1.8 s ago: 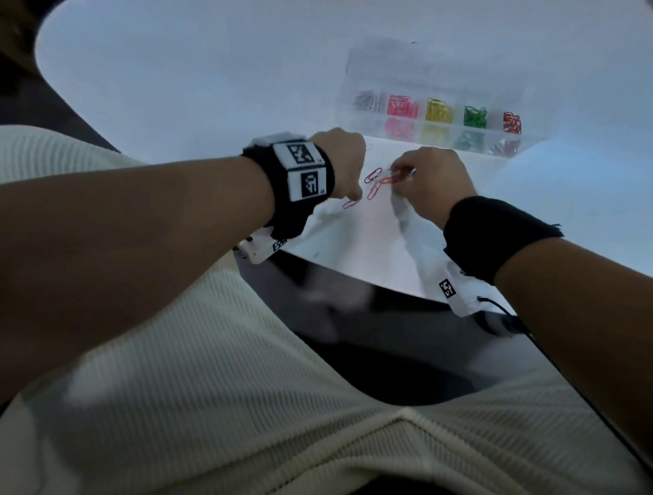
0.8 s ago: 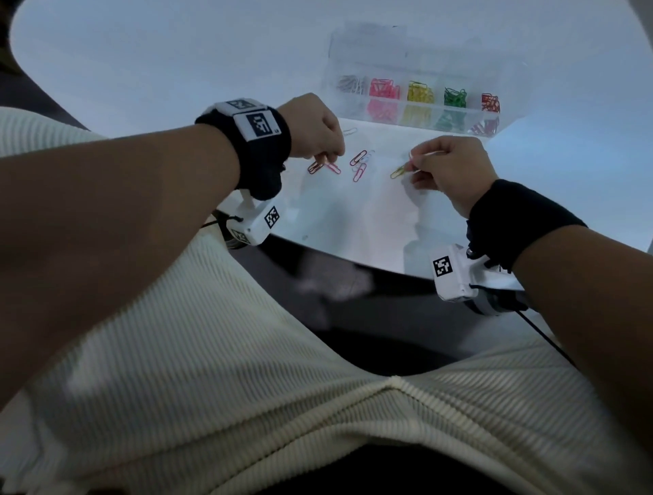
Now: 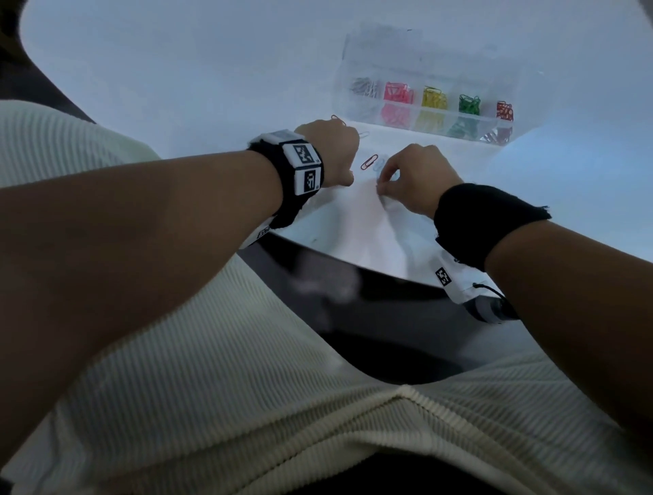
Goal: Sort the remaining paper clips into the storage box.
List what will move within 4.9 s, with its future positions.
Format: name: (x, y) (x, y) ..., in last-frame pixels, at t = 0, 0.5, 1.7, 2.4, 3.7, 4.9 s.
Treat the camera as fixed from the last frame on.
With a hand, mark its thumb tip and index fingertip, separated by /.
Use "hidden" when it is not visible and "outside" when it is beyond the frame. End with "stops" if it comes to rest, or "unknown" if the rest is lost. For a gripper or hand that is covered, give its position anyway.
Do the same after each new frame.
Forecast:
red paper clip: (326, 168) (326, 168) (326, 168) (326, 168) (331, 164) (511, 80)
left hand: (351, 175)/(345, 166) (361, 137)/(354, 152) (416, 32)/(426, 35) (330, 131)/(345, 116) (335, 176)/(319, 163) (508, 78)/(498, 85)
right hand: (381, 185)/(381, 188) (444, 123)/(465, 120) (462, 28)/(453, 31) (375, 159)/(360, 157) (383, 179)/(381, 163) (546, 86)/(541, 79)

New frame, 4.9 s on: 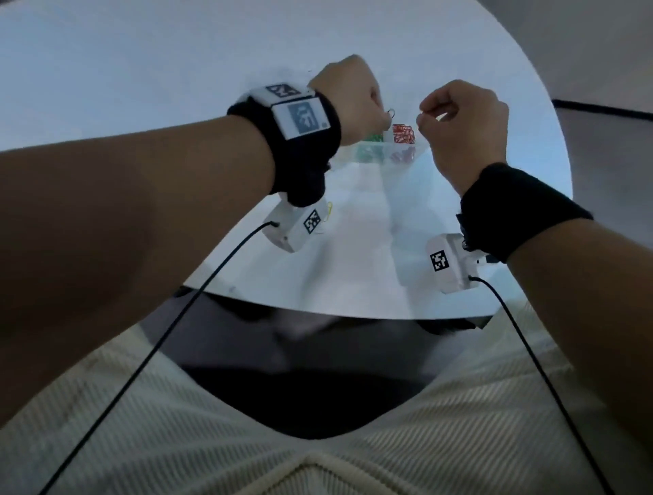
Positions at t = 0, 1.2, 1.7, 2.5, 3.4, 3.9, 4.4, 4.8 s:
white paper clip: (213, 189) (213, 189) (222, 190) (278, 199) hidden hidden hidden hidden
white paper clip: (292, 215) (292, 215) (292, 215) (301, 224) hidden hidden hidden hidden
left hand: (387, 115)/(380, 120) (235, 158)/(239, 158) (216, 188)/(219, 181) (267, 183)/(283, 178) (284, 206)/(294, 199) (261, 131)/(271, 124) (245, 80)/(251, 73) (249, 62)/(247, 78)
right hand: (424, 118)/(419, 112) (342, 214)/(317, 208) (336, 211)/(330, 209) (314, 233)/(310, 226) (310, 235)/(319, 232) (291, 155)/(288, 151) (275, 111)/(280, 110) (437, 81)/(452, 80)

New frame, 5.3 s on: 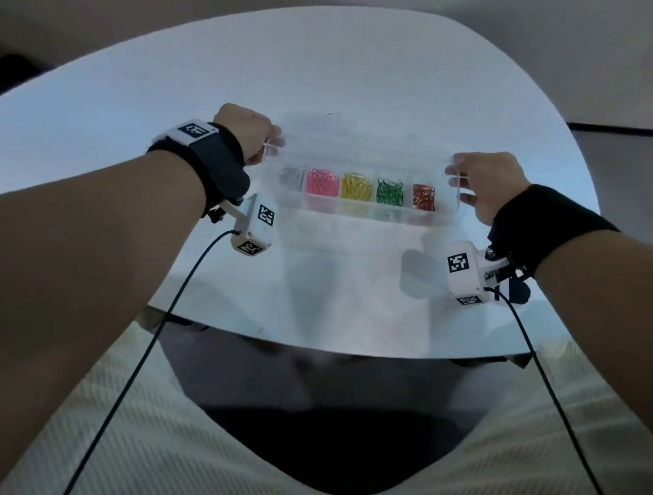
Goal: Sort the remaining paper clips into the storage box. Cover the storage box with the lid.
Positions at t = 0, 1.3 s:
clear storage box with hinged lid: (359, 178) (362, 230)
left hand: (277, 129)/(278, 131) (285, 216)/(284, 217)
right hand: (458, 163)/(451, 159) (420, 223)/(420, 186)

